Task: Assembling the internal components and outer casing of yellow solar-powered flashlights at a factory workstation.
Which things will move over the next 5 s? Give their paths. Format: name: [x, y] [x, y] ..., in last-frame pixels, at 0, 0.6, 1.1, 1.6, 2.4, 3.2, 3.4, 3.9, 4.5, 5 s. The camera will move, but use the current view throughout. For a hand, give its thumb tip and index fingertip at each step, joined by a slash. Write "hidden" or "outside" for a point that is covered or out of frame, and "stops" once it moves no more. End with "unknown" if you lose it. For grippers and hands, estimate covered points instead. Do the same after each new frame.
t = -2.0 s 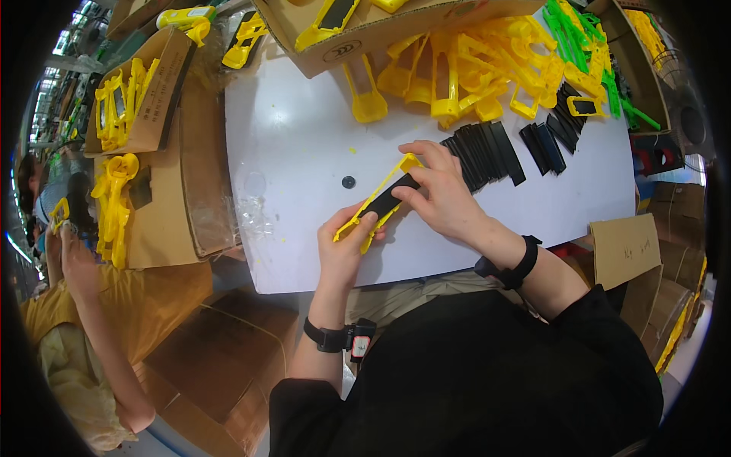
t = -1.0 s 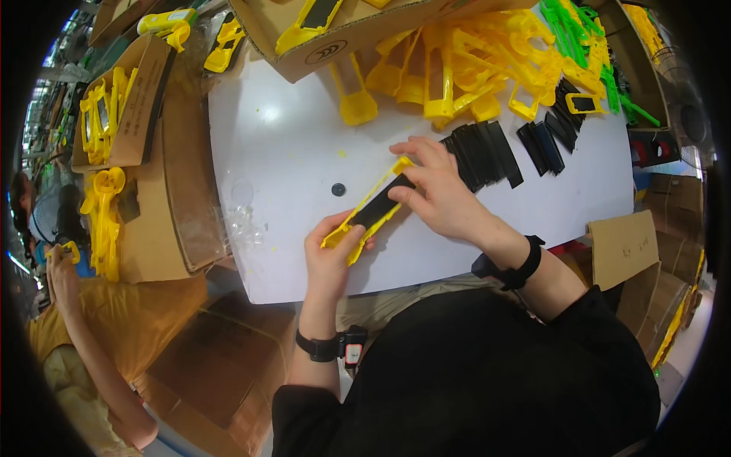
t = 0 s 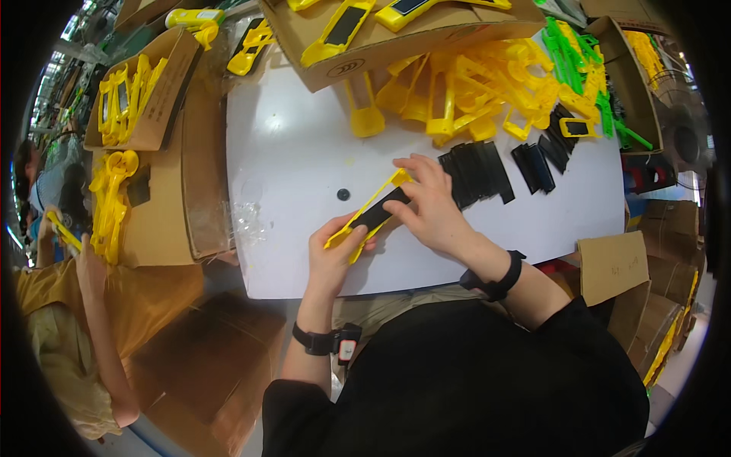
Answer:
yellow flashlight casing: [370, 213] [397, 207] [400, 202] [379, 222] [376, 230] [369, 209] [369, 212] [376, 213] stops
black solar panel: [379, 210] [405, 202] [410, 198] [388, 217] [385, 226] [378, 203] [380, 209] [387, 207] stops
left hand: [368, 227]/[366, 214] [382, 224]/[384, 213] [384, 221]/[387, 211] [365, 233]/[366, 225] [373, 236]/[378, 229] [356, 223]/[358, 215] [360, 225]/[359, 216] [367, 227]/[369, 212] stops
right hand: [394, 205]/[413, 201] [414, 205]/[423, 188] [414, 203]/[423, 198] [406, 207]/[417, 189] [400, 218]/[392, 214] [396, 207]/[412, 182] [393, 209]/[405, 186] [399, 200]/[411, 196] stops

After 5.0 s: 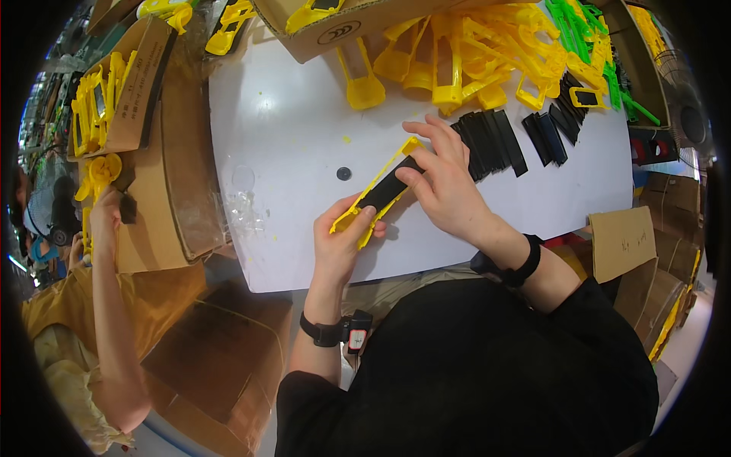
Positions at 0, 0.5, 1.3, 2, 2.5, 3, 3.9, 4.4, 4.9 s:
yellow flashlight casing: [378, 192] [378, 194] [381, 214] [378, 217] outside outside stops
black solar panel: [387, 186] [387, 188] [391, 210] [389, 215] outside outside stops
yellow flashlight casing: hidden hidden hidden hidden hidden hidden [495, 210] [438, 160] [405, 184]
left hand: [372, 209]/[371, 194] [372, 209]/[372, 197] [376, 224]/[378, 215] [374, 227]/[367, 214] [330, 205]/[334, 198] [353, 210]/[353, 204] [431, 180]/[406, 136] [394, 176]/[394, 154] [383, 194]/[380, 189]
right hand: [403, 175]/[414, 170] [401, 179]/[413, 172] [412, 200]/[396, 194] [416, 207]/[417, 203] outside [519, 83]/[520, 75] [505, 213]/[497, 198] [514, 148]/[514, 140] [560, 171]/[565, 159]

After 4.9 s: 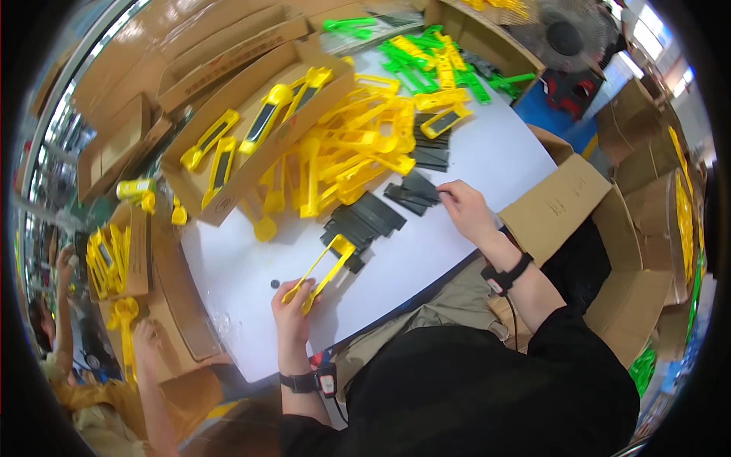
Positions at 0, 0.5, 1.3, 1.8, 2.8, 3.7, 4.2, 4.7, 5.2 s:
yellow flashlight casing: [321, 272] [331, 273] [310, 273] [316, 264] [329, 274] [315, 296] [302, 302] [238, 109] [238, 103]
black solar panel: hidden [340, 265] [343, 254] [326, 260] [333, 270] [318, 297] [303, 302] [223, 118] [144, 153]
left hand: [306, 284]/[306, 281] [331, 282]/[329, 271] [305, 285]/[303, 278] [315, 283]/[308, 277] [327, 286]/[326, 281] [311, 310]/[309, 305] [302, 315]/[298, 304] [274, 330]/[272, 320] [114, 440]/[97, 408]
right hand: [442, 197]/[441, 185] [360, 253]/[361, 243] [362, 257]/[352, 235] [327, 269]/[323, 248] [343, 263]/[349, 254] [334, 283]/[323, 277] [315, 287]/[311, 284] [260, 123]/[245, 93] [473, 54]/outside

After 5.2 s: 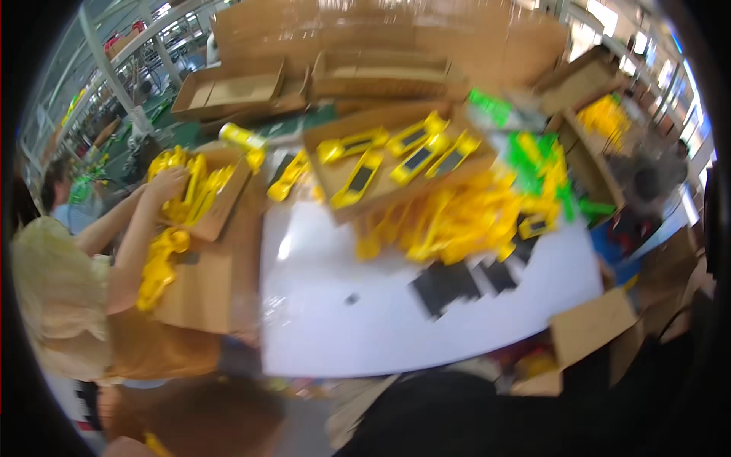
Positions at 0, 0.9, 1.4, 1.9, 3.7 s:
yellow flashlight casing: [364, 240] [364, 240] [353, 243] [333, 296] [401, 317]
black solar panel: hidden hidden hidden [424, 292] [409, 310]
right hand: [655, 248]/[647, 203] [399, 322]/[380, 300] [366, 269]/[364, 259] [423, 309]/[423, 288] [425, 301]/[431, 291]

